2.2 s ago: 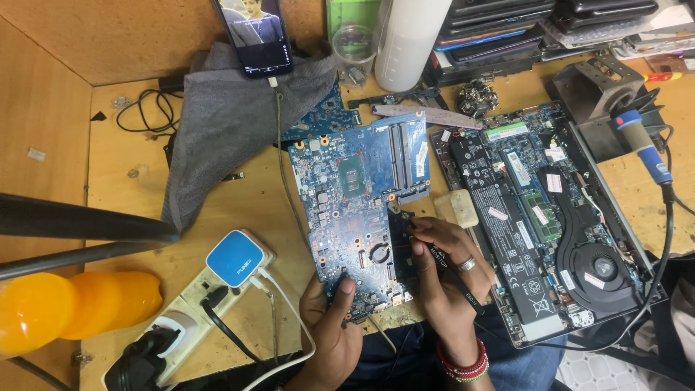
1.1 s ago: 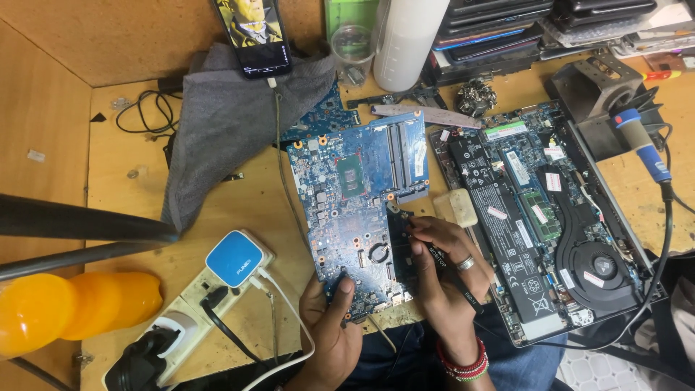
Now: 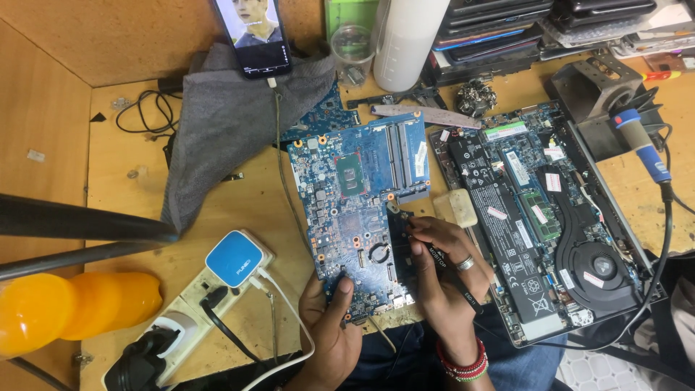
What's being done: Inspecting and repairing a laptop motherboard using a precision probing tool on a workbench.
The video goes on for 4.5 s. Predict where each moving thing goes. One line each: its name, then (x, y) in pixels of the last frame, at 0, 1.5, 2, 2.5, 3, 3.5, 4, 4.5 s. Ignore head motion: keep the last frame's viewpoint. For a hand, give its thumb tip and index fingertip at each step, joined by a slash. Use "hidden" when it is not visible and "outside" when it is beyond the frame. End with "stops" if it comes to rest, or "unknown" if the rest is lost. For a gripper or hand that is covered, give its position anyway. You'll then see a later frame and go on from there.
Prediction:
blue laptop motherboard: (355, 211) (360, 209) (361, 207) (364, 208) (363, 207) (360, 207) (360, 213) (369, 213)
black precision tweezers: (447, 268) (446, 269) (446, 268) (443, 269) (442, 269) (438, 286) (404, 294) (413, 284)
left hand: (346, 282)/(346, 268) (365, 290)/(348, 248) (360, 292)/(333, 257) (361, 290)/(339, 253) (362, 284)/(353, 245) (359, 285)/(351, 254) (360, 290)/(356, 248) (368, 293)/(358, 243)
right hand: (415, 240)/(412, 235) (416, 241)/(411, 237) (414, 242)/(411, 237) (412, 245)/(408, 238) (412, 247)/(406, 238) (413, 256)/(418, 252) (378, 294)/(384, 261) (398, 278)/(405, 269)

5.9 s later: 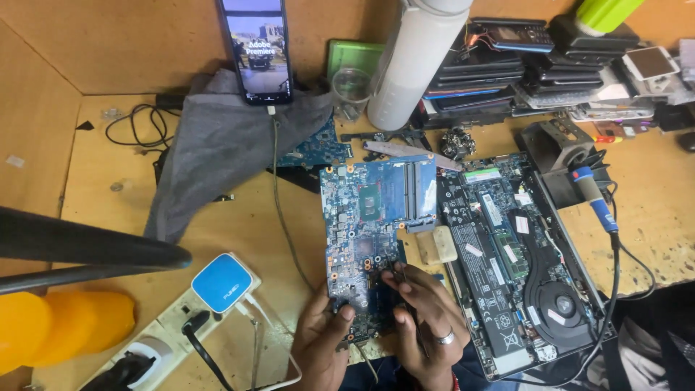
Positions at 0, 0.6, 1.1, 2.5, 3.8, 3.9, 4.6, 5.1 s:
blue laptop motherboard: (370, 242) (385, 248) stops
left hand: (349, 308)/(351, 269) (355, 314)/(356, 272) (356, 315)/(360, 277) (357, 316)/(363, 275) (358, 314)/(362, 274) (359, 315)/(363, 276) (360, 317)/(360, 275) (360, 316)/(359, 272)
right hand: (398, 310)/(399, 289) (399, 303)/(406, 291) (402, 305)/(406, 293) (399, 301)/(404, 292) (404, 319)/(397, 294) (404, 318)/(396, 294) (405, 317)/(393, 301) (401, 307)/(389, 298)

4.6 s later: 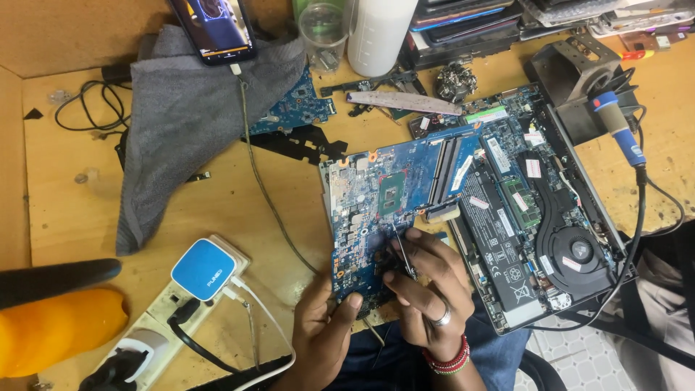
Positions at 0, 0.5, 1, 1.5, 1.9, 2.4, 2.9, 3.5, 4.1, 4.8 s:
black precision tweezers: (410, 272) (407, 268) (403, 270) (406, 270) (406, 270) (412, 274) (400, 293) (387, 288) stops
left hand: (355, 294)/(354, 248) (354, 294)/(351, 246) (353, 295)/(357, 249) (353, 295)/(351, 248) (353, 295)/(351, 249) (353, 294)/(355, 252) (359, 295)/(372, 266) stops
right hand: (402, 294)/(389, 276) (398, 283)/(385, 272) (394, 284)/(382, 275) (395, 282)/(384, 278) (392, 282)/(383, 276) (405, 296)/(392, 281) (391, 321)/(397, 299) (379, 311)/(377, 290) stops

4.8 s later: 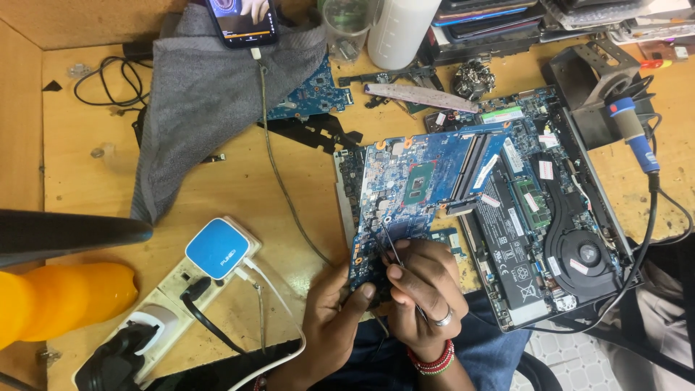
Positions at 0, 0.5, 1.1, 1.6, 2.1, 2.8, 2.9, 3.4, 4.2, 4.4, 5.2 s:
blue laptop motherboard: (404, 211) (403, 210) (403, 207) (461, 256) (458, 241) (453, 241) stops
black precision tweezers: (405, 273) (405, 271) (443, 297) (513, 301) (524, 283) (518, 259) (518, 260) (509, 256) stops
left hand: (371, 282)/(386, 251) (370, 282)/(383, 249) (364, 280)/(365, 239) (402, 304)/(415, 265) (406, 290)/(413, 248) stops
right hand: (400, 297)/(392, 274) (399, 291)/(390, 270) (431, 308)/(437, 284) (503, 305)/(509, 298) (515, 286)/(520, 272) (504, 260)/(517, 254) (504, 259)/(515, 253) (498, 257)/(508, 252) stops

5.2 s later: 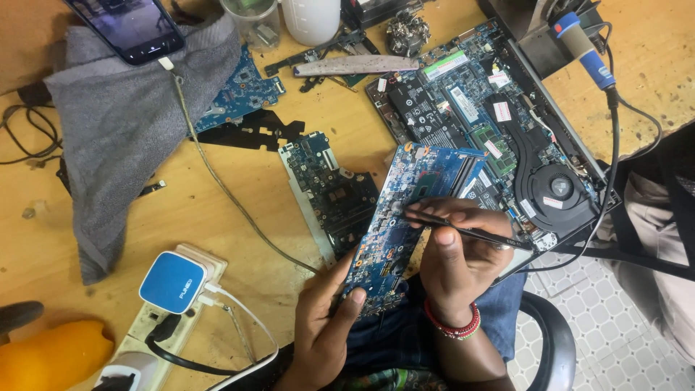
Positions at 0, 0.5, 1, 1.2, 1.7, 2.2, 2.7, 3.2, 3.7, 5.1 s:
blue laptop motherboard: (401, 224) (401, 224) (401, 224) (399, 225) (385, 236) (397, 227) (402, 223) stops
left hand: (361, 288)/(368, 241) (361, 287)/(367, 241) (360, 288)/(368, 240) (361, 288)/(366, 241) (347, 299)/(360, 244) (359, 291)/(366, 240) stops

